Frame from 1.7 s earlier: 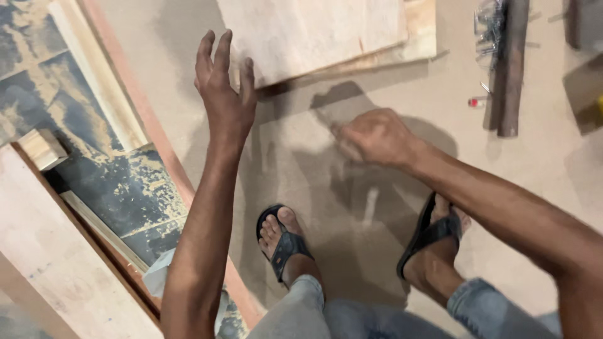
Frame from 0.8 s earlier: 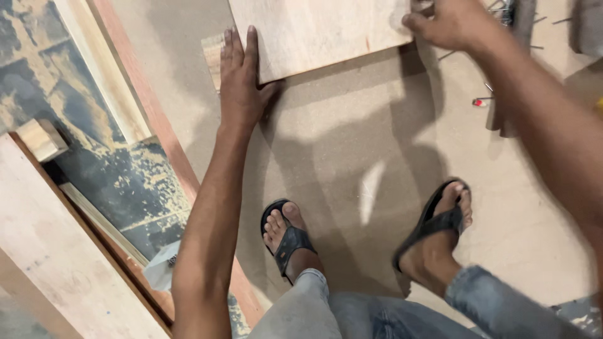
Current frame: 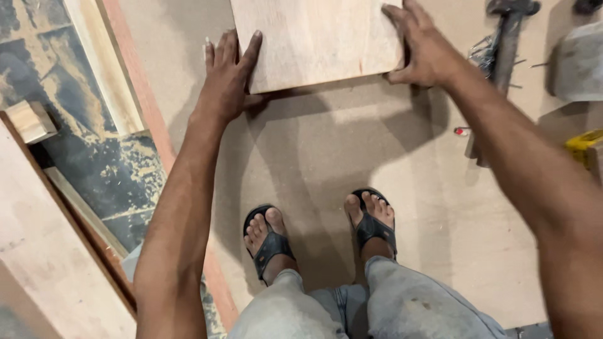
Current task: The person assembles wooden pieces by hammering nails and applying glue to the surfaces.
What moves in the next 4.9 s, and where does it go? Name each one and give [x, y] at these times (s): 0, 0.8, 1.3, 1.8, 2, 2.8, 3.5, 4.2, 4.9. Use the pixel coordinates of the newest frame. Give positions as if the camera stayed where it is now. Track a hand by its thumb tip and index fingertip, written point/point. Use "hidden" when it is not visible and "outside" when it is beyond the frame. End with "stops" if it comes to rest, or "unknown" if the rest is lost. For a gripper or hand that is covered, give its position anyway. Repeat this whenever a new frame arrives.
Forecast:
short wooden plank: [221, 64] [222, 62] [222, 55] [225, 52] [226, 56] [219, 56] [219, 58] [223, 57] [220, 53]
left hand: [264, 102]/[257, 36] [265, 97]/[259, 38] [259, 87]/[235, 36] [261, 89]/[240, 49] [262, 87]/[237, 45] [263, 84]/[252, 44] [261, 85]/[253, 50] [266, 86]/[256, 51] [265, 81]/[253, 47]
right hand: [390, 84]/[391, 9] [387, 77]/[382, 10] [387, 63]/[394, 18] [392, 55]/[398, 16] [390, 61]/[398, 22] [389, 63]/[400, 11] [388, 68]/outside [389, 54]/outside [395, 55]/[401, 53]

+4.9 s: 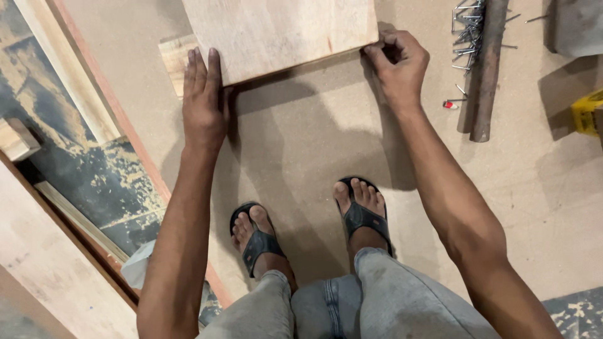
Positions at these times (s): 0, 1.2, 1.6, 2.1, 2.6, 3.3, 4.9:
short wooden plank: [177, 63] [179, 66] [178, 67] [184, 95] stops
small red pencil stub: [450, 105] [450, 105] [450, 105] [446, 102] [441, 99] [210, 75] [198, 70]
left hand: [233, 87]/[213, 53] [234, 89]/[214, 53] [233, 89]/[214, 53] [230, 87]/[213, 54] [245, 90]/[233, 54] [314, 78]/[289, 54] [292, 72]/[277, 36]
right hand: [369, 48]/[376, 46] [364, 50]/[366, 28] [365, 50]/[366, 29] [402, 87]/[410, 49] [431, 97]/[433, 89] [227, 81]/[214, 79] [215, 68]/[211, 65]

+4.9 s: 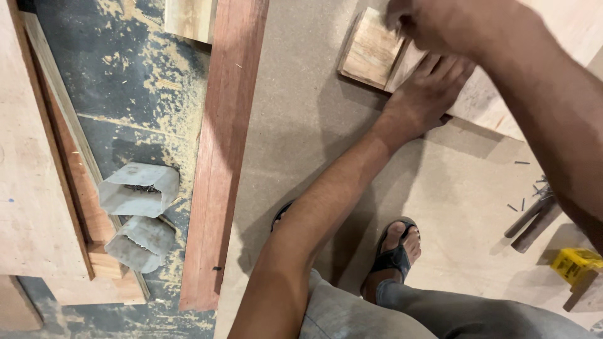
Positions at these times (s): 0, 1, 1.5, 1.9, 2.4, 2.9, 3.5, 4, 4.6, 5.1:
wide plywood panel: [546, 42] [546, 42] [546, 42] [546, 42] [546, 42] [546, 42] [546, 42] [546, 42] [506, 68] [505, 53]
short wooden plank: [371, 49] [371, 49] [371, 49] [371, 49] [371, 49] [371, 49] [371, 49] [371, 49] [385, 49] [369, 142]
small red pencil stub: [399, 26] [520, 107] [563, 136] [536, 139] [531, 143] [549, 150] stops
left hand: [444, 93]/[475, 56] [448, 94]/[478, 58] [445, 127]/[479, 60] [454, 154]/[492, 115] [446, 160]/[484, 124] [447, 162]/[487, 125] [435, 144]/[474, 120] [355, 100]/[357, 36] [350, 87]/[379, 1] [287, 173]/[280, 103]

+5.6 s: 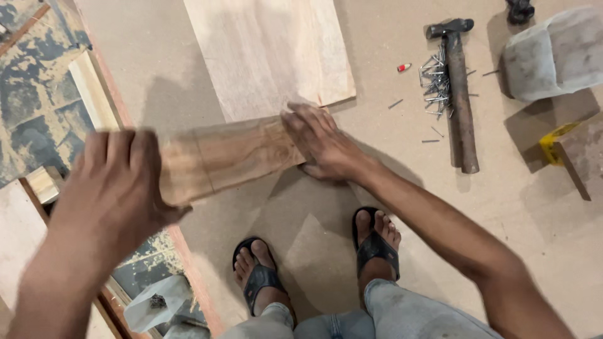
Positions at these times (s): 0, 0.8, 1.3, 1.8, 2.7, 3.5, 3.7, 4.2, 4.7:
short wooden plank: [236, 156] [314, 56] [301, 36] [313, 57] [311, 67] stops
yellow glue tub: [560, 145] [560, 145] [560, 145] outside [384, 33] [395, 28] stops
stained brown board: [584, 155] [584, 155] outside outside [407, 24] [479, 15] stops
left hand: [182, 214]/[142, 137] [299, 138]/[297, 114] [349, 152]/[364, 112] [337, 147]/[353, 118] [353, 30]/[366, 27] [284, 101]/[278, 72] [287, 104]/[280, 72] [291, 99]/[279, 65] [294, 102]/[281, 67]
right hand: [304, 163]/[288, 114] [393, 113]/[437, 74] outside outside [393, 59]/outside [368, 73]/[405, 4] [370, 68]/[408, 13] [412, 77]/[413, 40] [318, 52]/[305, 20]

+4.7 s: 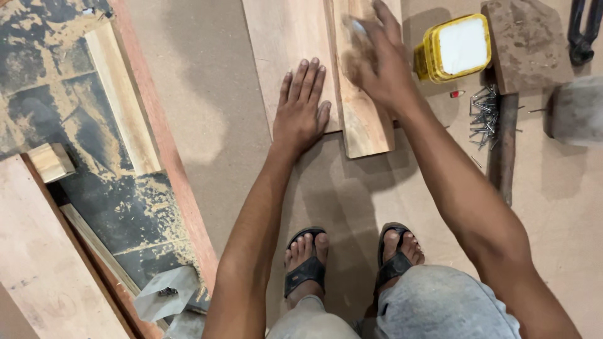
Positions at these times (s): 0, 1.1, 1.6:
right hand: [364, 59]/[358, 24] [356, 132]/[354, 91] [361, 188]/[357, 149]

